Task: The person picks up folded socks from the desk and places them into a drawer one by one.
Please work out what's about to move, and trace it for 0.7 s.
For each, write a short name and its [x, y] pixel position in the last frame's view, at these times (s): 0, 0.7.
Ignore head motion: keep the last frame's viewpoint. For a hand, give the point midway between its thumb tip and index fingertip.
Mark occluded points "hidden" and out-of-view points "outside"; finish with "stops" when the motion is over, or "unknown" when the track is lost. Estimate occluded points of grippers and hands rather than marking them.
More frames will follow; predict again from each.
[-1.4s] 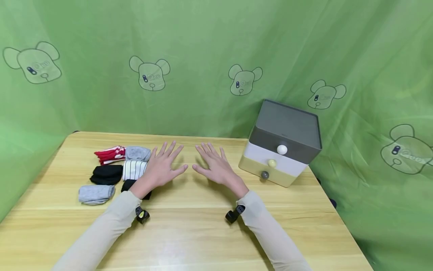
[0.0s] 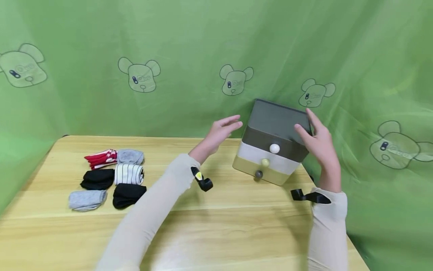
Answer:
right hand: [311, 116] [318, 130]

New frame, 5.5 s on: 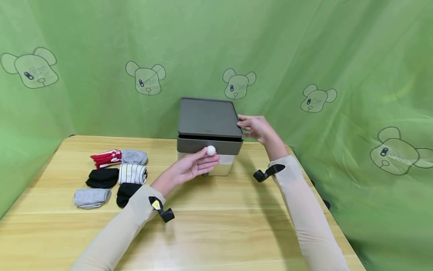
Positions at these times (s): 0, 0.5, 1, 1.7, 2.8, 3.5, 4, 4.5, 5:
dark gray drawer with white knob: [210, 147] [211, 150] [211, 151] [213, 160] [213, 164] stops
left hand: [222, 150] [222, 154] [222, 155] [226, 166] [223, 186] [157, 176] [149, 189] [148, 192] [148, 193]

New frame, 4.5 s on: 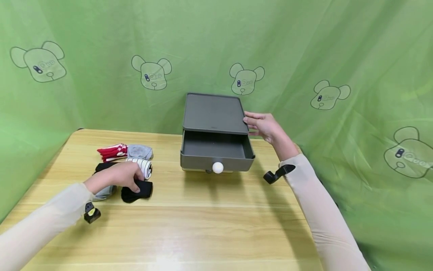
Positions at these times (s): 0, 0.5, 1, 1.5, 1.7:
folded black socks: [137, 190] [137, 192] [141, 175] [168, 136] [189, 129]
left hand: [152, 188] [152, 189] [155, 172] [181, 134] [201, 125]

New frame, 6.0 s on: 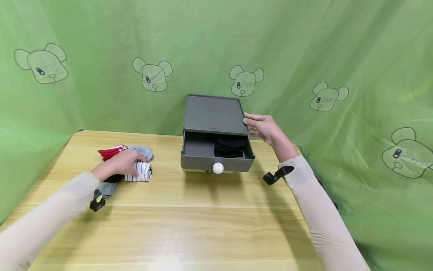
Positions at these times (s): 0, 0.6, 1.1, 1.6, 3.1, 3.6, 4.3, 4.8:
folded white striped socks: [139, 172] [140, 173] [142, 165] [151, 149] [202, 141] [202, 147] [200, 148] [200, 143]
left hand: [155, 168] [155, 169] [156, 162] [166, 147] [216, 139] [215, 144] [215, 142] [219, 136]

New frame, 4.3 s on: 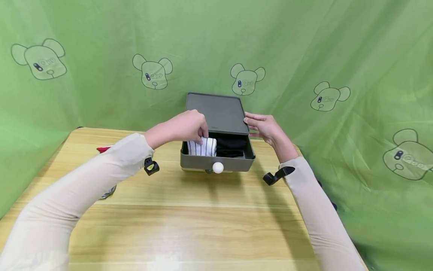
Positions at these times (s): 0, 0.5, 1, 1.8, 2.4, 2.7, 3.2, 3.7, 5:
dark gray drawer with white knob: [218, 161] [218, 161] [218, 161] [217, 161] [217, 155] [216, 151] [216, 144] [215, 140] [216, 139]
left hand: [215, 141] [219, 135] [225, 175] [230, 170] [230, 164] [229, 159] [229, 151] [228, 147] [221, 160]

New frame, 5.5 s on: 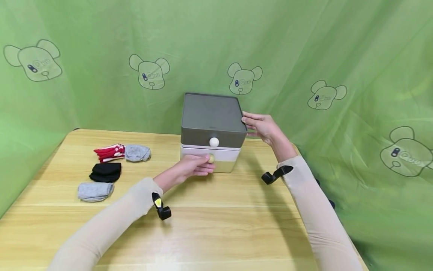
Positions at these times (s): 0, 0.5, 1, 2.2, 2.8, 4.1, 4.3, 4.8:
white drawer with yellow knob: [210, 155] [211, 166] [211, 177] stops
folded light gray socks: [95, 191] [95, 191] [95, 191] [95, 191] [94, 195] [145, 160] [168, 156] [213, 158]
left hand: [222, 159] [223, 173] [222, 186] [131, 181] [114, 190] [164, 159] [186, 154] [229, 156]

